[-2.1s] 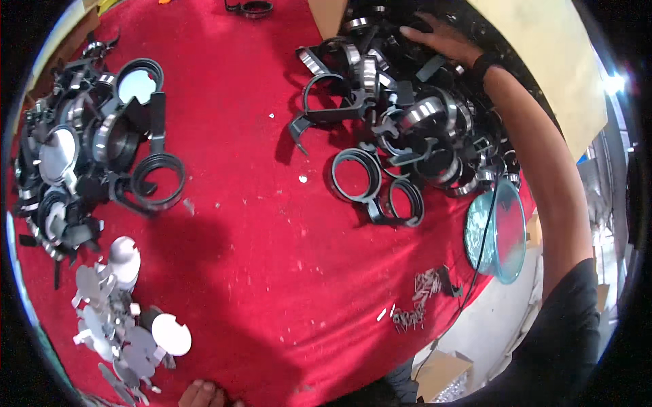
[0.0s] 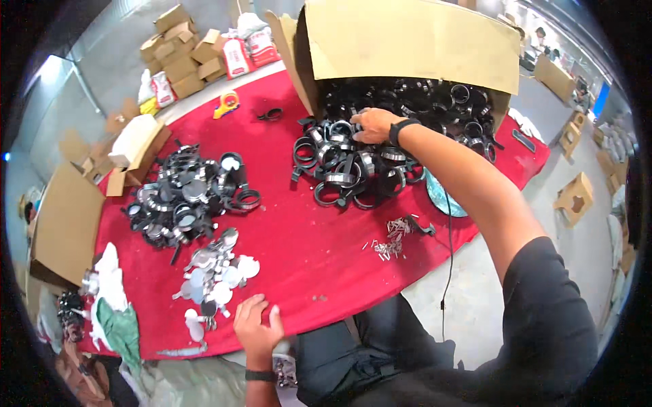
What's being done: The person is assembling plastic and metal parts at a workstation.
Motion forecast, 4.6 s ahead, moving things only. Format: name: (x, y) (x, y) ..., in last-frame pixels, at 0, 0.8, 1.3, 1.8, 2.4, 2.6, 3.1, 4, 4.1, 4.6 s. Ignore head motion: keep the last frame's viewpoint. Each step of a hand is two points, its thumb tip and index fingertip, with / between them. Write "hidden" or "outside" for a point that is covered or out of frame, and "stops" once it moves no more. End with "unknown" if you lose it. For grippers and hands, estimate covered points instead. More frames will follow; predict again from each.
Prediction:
black ring with handle and steel band: hidden (349, 135) (310, 258) (309, 256) (314, 265) (320, 270) (340, 247) (317, 259) stops
round metal lid: hidden hidden (250, 264) (245, 263) (276, 248) (296, 238) (324, 230) (315, 248) stops
left hand: (274, 309)/(266, 305) (263, 294)/(255, 288) (242, 270)/(231, 264) (245, 270)/(232, 261) (280, 260)/(287, 259) (303, 247)/(310, 249) (328, 237)/(334, 241) (320, 262)/(308, 244) stops
right hand: (356, 136)/(353, 123) (350, 127)/(354, 122) (300, 247)/(297, 236) (316, 249)/(315, 239) (307, 262)/(301, 262) (317, 252)/(310, 250) (340, 248)/(343, 232) (328, 256)/(328, 247) stops

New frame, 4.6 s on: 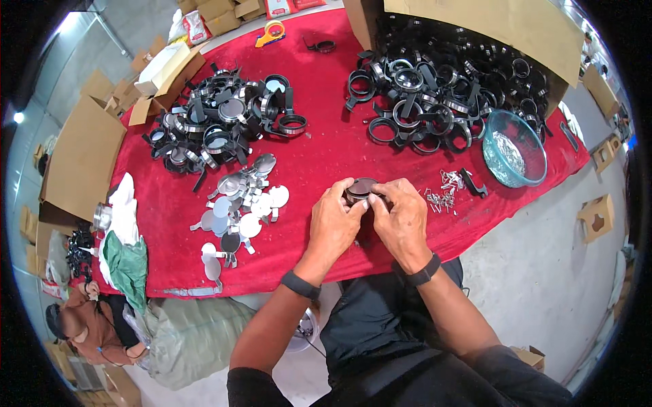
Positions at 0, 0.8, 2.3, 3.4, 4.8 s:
small wire spring: hidden hidden hidden (436, 167) (431, 181)
left hand: (363, 204)/(349, 183) (359, 203)/(354, 184) (367, 230)/(357, 189) stops
right hand: (376, 199)/(376, 189) (375, 177)/(379, 180) (444, 175)/(443, 171) (441, 162)/(442, 158) (434, 167)/(433, 168)

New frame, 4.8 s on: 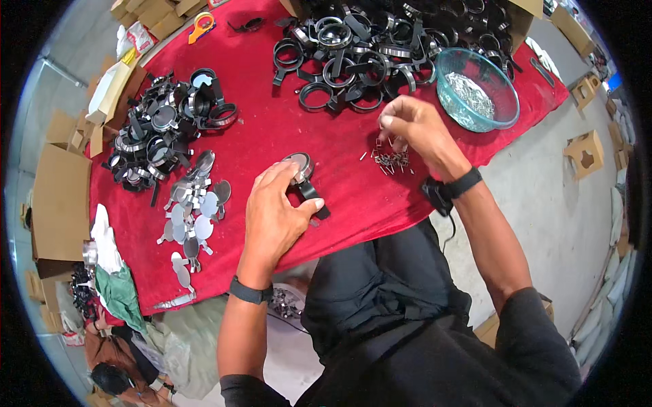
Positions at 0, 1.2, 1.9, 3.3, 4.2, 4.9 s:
small wire spring: (381, 138) (319, 176) (302, 179) hidden hidden hidden
small metal pin: hidden hidden hidden hidden (388, 162) (356, 182)
left hand: (314, 204)/(296, 164) (315, 197)/(299, 159) (301, 179)/(302, 158) (295, 184)/(293, 164) stops
right hand: (382, 123)/(381, 124) (334, 179)/(321, 165) (321, 179)/(313, 173) (345, 176)/(344, 167) (390, 167)/(395, 162) (357, 176)/(355, 181)

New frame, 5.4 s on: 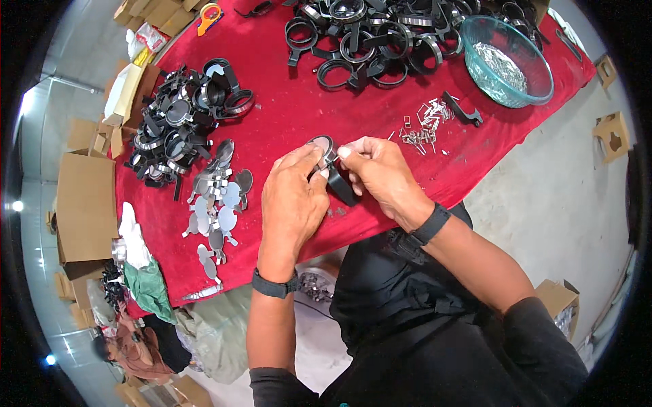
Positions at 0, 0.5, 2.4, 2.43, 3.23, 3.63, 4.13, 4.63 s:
black ring with handle and steel band: (327, 160) (327, 158) (323, 159) (324, 159) (338, 154) (336, 150) (336, 155) (336, 156)
black plastic handle piece: (461, 110) (461, 110) hidden hidden (353, 147) (351, 150) (348, 154) (353, 151)
left hand: (317, 171)/(314, 149) (317, 172)/(316, 150) (326, 169)/(315, 148) (331, 173)/(316, 148) (354, 178)/(328, 139) (338, 169)/(332, 137) (355, 180)/(329, 140) (352, 178)/(329, 141)
right hand: (338, 148)/(337, 158) (334, 149)/(336, 160) (413, 121)/(414, 97) (426, 117)/(427, 95) (361, 158)/(357, 144) (341, 162)/(353, 150) (360, 170)/(361, 155) (359, 160)/(368, 152)

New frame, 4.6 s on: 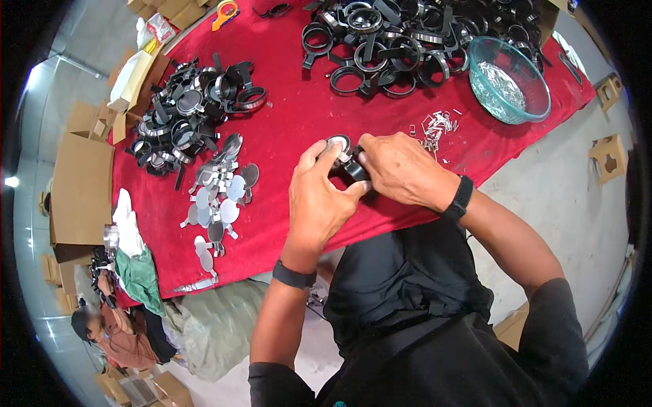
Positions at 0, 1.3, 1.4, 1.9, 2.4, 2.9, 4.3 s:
black ring with handle and steel band: (343, 158) (317, 166) (312, 164) (153, 121) hidden hidden hidden
round metal lid: (336, 146) (315, 155) (311, 154) (154, 118) hidden hidden hidden
black ring with handle and steel band: (346, 80) (346, 80) (346, 80) (346, 80) (346, 80) (322, 89) (334, 188)
black plastic handle piece: (360, 154) hidden hidden (443, 116) hidden hidden (458, 118)
left hand: (357, 180)/(338, 143) (318, 220)/(306, 139) (304, 229)/(298, 138) (132, 138)/(151, 123) (306, 88)/(286, 68) (308, 82)/(311, 83) (296, 175)/(304, 165)
right hand: (365, 162)/(374, 155) (430, 130)/(429, 131) (438, 124)/(435, 123) (449, 120)/(444, 103) (453, 123)/(446, 92) (452, 120)/(450, 99) (318, 174)/(305, 169)

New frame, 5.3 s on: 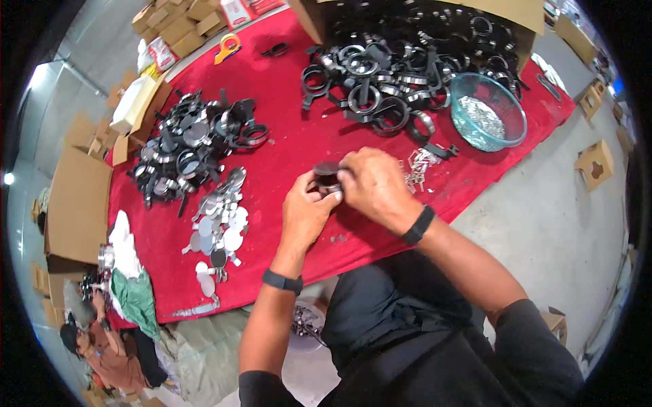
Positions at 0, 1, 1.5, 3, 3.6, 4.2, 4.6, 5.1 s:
round metal lid: (326, 169) (327, 182) (321, 186) (326, 182) stops
small wire spring: hidden hidden hidden hidden (396, 142) (343, 198) (335, 196) (336, 195)
left hand: (338, 193)/(325, 170) (327, 201)/(315, 177) (320, 208)/(313, 184) (344, 217)/(327, 190) (345, 217)/(329, 189) (340, 215)/(327, 186) (332, 204)/(327, 185) (332, 200)/(327, 184)
right hand: (343, 175)/(350, 169) (342, 193)/(344, 191) (326, 180)/(332, 177) (396, 144)/(397, 143) (398, 141)/(401, 142) (355, 197)/(347, 193) (354, 197)/(344, 194) (351, 195)/(341, 191)

